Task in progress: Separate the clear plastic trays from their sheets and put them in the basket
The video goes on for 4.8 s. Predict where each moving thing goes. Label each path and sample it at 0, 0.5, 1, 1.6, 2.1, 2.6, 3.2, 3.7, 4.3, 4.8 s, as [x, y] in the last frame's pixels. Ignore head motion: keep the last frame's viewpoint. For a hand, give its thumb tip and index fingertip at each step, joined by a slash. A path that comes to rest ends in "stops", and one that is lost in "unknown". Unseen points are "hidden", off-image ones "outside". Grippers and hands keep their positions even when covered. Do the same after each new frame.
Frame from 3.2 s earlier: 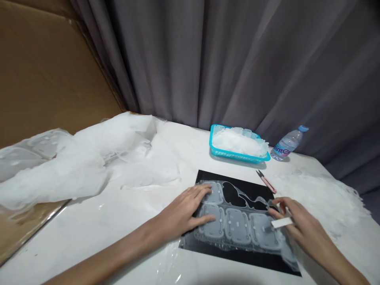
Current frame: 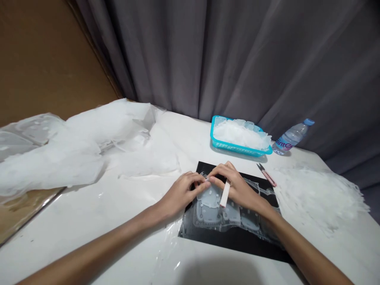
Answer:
white flat tweezers: [226, 193] [222, 174] [240, 186] [242, 182] [241, 181] [236, 176] [259, 167] [265, 217] [300, 224] [297, 235]
clear molded plastic sheet: [237, 212] [238, 205] [236, 209] [236, 209] [236, 209] [236, 206] [235, 199] [226, 192] [227, 187] [224, 188]
clear plastic tray: [210, 196] [210, 204] [205, 184] [207, 183] [208, 182] [218, 165] hidden hidden hidden hidden
left hand: [210, 183]/[209, 190] [205, 203]/[210, 208] [206, 171]/[207, 178] [206, 173]/[212, 177] [195, 159]/[210, 171] [208, 181]/[211, 182] [211, 207]/[214, 188] [199, 189]/[189, 190] [251, 244]/[259, 215] [252, 246]/[261, 218]
right hand: [210, 179]/[209, 182] [221, 163]/[222, 169] [220, 173]/[217, 176] [219, 176]/[217, 176] [219, 175]/[220, 178] [230, 159]/[229, 162] [252, 154]/[252, 154] [257, 199]/[251, 188] [270, 213]/[268, 216] [268, 221]/[265, 224]

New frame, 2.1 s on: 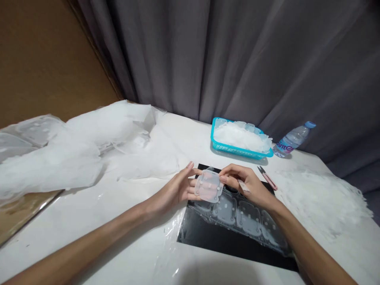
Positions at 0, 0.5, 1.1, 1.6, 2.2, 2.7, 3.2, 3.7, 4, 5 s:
white flat tweezers: [242, 185] [237, 179] [260, 170] [266, 221] [303, 230] [300, 241] [297, 243] [299, 247] [299, 251] [310, 202]
clear molded plastic sheet: [237, 214] [238, 211] [236, 203] [228, 196] [231, 191] [228, 192] [228, 191] [230, 190] [231, 189] [227, 190]
clear plastic tray: [208, 186] [219, 168] hidden hidden hidden hidden hidden hidden hidden hidden
clear plastic tray: [273, 230] [273, 230] [273, 230] [273, 230] [273, 230] [273, 230] [273, 230] [273, 230] [270, 206] [274, 181]
left hand: [196, 162]/[210, 174] [209, 185]/[212, 186] [211, 211]/[215, 192] [200, 193]/[190, 193] [253, 250]/[261, 220] [254, 252]/[263, 223] [254, 251]/[261, 224] [246, 240]/[261, 223] [245, 238]/[263, 220] [244, 235]/[258, 218]
right hand: [220, 178]/[221, 181] [231, 162]/[230, 165] [253, 157]/[254, 156] [258, 203]/[253, 192] [272, 218]/[269, 221] [270, 226]/[267, 229] [267, 226]/[262, 228] [272, 230]/[266, 230] [268, 229]/[264, 229] [286, 180]/[279, 183]

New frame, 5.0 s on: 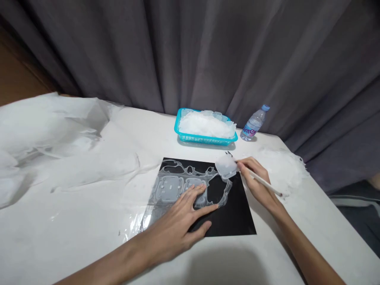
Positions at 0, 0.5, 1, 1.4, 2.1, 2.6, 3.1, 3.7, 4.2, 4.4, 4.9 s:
white flat tweezers: [260, 179] [262, 207] [234, 206] [219, 203] [226, 219] [237, 215] [221, 224] [221, 223] [220, 223] [219, 224] [216, 216]
clear molded plastic sheet: [187, 184] [187, 182] [189, 183] [186, 186] [187, 178] [188, 180] [193, 180] stops
clear plastic tray: [226, 166] [208, 198] [205, 214] [213, 214] [195, 193] [197, 193] [193, 189] [193, 188] [192, 188] [192, 187] [211, 115]
left hand: [206, 222]/[219, 204] [208, 195]/[207, 199] [212, 197]/[211, 202] [211, 223]/[219, 222] [194, 177]/[203, 182] [187, 170]/[204, 177] [178, 163]/[200, 172] [179, 163]/[200, 170] [178, 163]/[200, 170] [178, 162]/[201, 170] [219, 110]/[215, 100]
right hand: [241, 163]/[237, 167] [241, 181]/[227, 191] [215, 198]/[214, 200] [218, 189]/[218, 194] [219, 202]/[216, 196] [228, 204]/[220, 200] [217, 204]/[208, 198] [217, 203]/[209, 198] [216, 202]/[209, 198] [217, 203]/[209, 199] [213, 199]/[206, 195]

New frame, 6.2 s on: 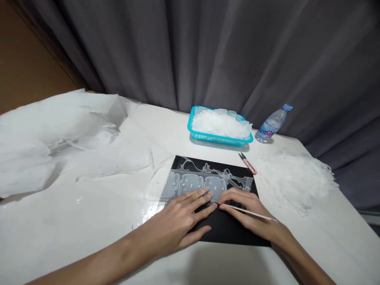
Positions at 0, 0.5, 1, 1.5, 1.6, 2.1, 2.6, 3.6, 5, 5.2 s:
white flat tweezers: [249, 212] [255, 214] [248, 229] [257, 172] [266, 172] [259, 206] [223, 205] [236, 225] [232, 217] [228, 218]
clear molded plastic sheet: [205, 180] [207, 181] [211, 179] [207, 178] [208, 177] [202, 175] [194, 181] [207, 184] [211, 185] [211, 185]
clear plastic tray: [214, 188] [214, 188] [218, 187] [230, 158] [234, 156] [199, 195] [211, 205] [194, 185] [197, 186] [198, 188]
left hand: [209, 229]/[220, 206] [209, 228]/[222, 206] [206, 225]/[223, 203] [206, 229]/[220, 205] [207, 224]/[217, 202] [209, 193]/[206, 194] [206, 218]/[221, 211] [193, 171]/[203, 175] [205, 192]/[204, 175] [206, 195]/[205, 177]
right hand: [223, 205]/[220, 208] [230, 205]/[223, 210] [225, 210]/[216, 205] [244, 158]/[237, 157] [247, 157]/[240, 157] [235, 180]/[220, 189] [213, 184]/[214, 191] [222, 205]/[231, 215] [213, 198]/[211, 203] [213, 199]/[211, 206]

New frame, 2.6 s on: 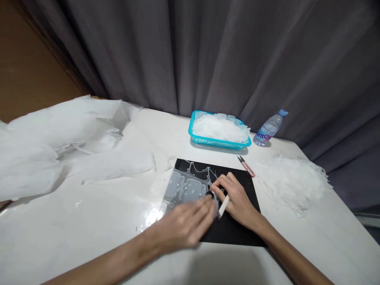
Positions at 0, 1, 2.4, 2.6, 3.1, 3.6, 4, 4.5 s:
white flat tweezers: [223, 207] [236, 226] [231, 218] [228, 219] [244, 198] [258, 176] [241, 202] [241, 193]
clear molded plastic sheet: [196, 184] [209, 186] [212, 187] [212, 187] [212, 187] [212, 187] [212, 192] [213, 192]
clear plastic tray: [213, 206] [197, 187] [199, 188] [200, 190] [200, 190] [200, 189] [200, 188] [205, 135]
left hand: [208, 219]/[221, 212] [195, 173]/[204, 178] [206, 194]/[205, 178] [207, 196]/[206, 180] [206, 196]/[207, 179] [190, 169]/[206, 176] [187, 165]/[207, 175] [211, 130]/[210, 128]
right hand: [213, 186]/[214, 193] [223, 207]/[231, 216] [213, 200]/[211, 205] [214, 200]/[212, 207] [233, 185]/[233, 191] [256, 168]/[262, 161] [232, 191]/[235, 188] [236, 184]/[242, 191]

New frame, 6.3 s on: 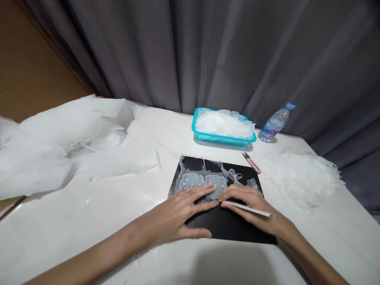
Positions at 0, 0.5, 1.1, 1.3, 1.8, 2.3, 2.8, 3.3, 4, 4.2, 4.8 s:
white flat tweezers: [247, 208] [254, 211] [254, 236] [245, 204] [244, 232] [224, 213] [227, 196] [246, 211] [231, 217] [232, 221] [230, 217]
clear molded plastic sheet: [211, 179] [212, 177] [211, 177] [203, 177] [212, 181] [204, 178] [201, 187] [206, 184] [210, 182] [211, 181] [222, 183]
clear plastic tray: [216, 185] [216, 185] [215, 185] [214, 177] [204, 198] [203, 204] [222, 230] [193, 188] [195, 184] [193, 183] [224, 110]
left hand: [211, 240]/[223, 202] [211, 237]/[223, 202] [207, 228]/[220, 199] [207, 231]/[219, 200] [201, 186]/[206, 191] [208, 195]/[206, 194] [215, 251]/[225, 256] [193, 170]/[202, 177] [186, 165]/[203, 171] [185, 164]/[202, 171] [233, 106]/[226, 98]
right hand: [225, 204]/[221, 206] [231, 203]/[226, 206] [225, 207]/[214, 196] [231, 179]/[222, 169] [217, 229]/[200, 216] [215, 194]/[214, 196] [223, 179]/[224, 187] [232, 191]/[223, 183] [223, 198]/[222, 197] [225, 200]/[221, 197] [224, 198]/[220, 194]

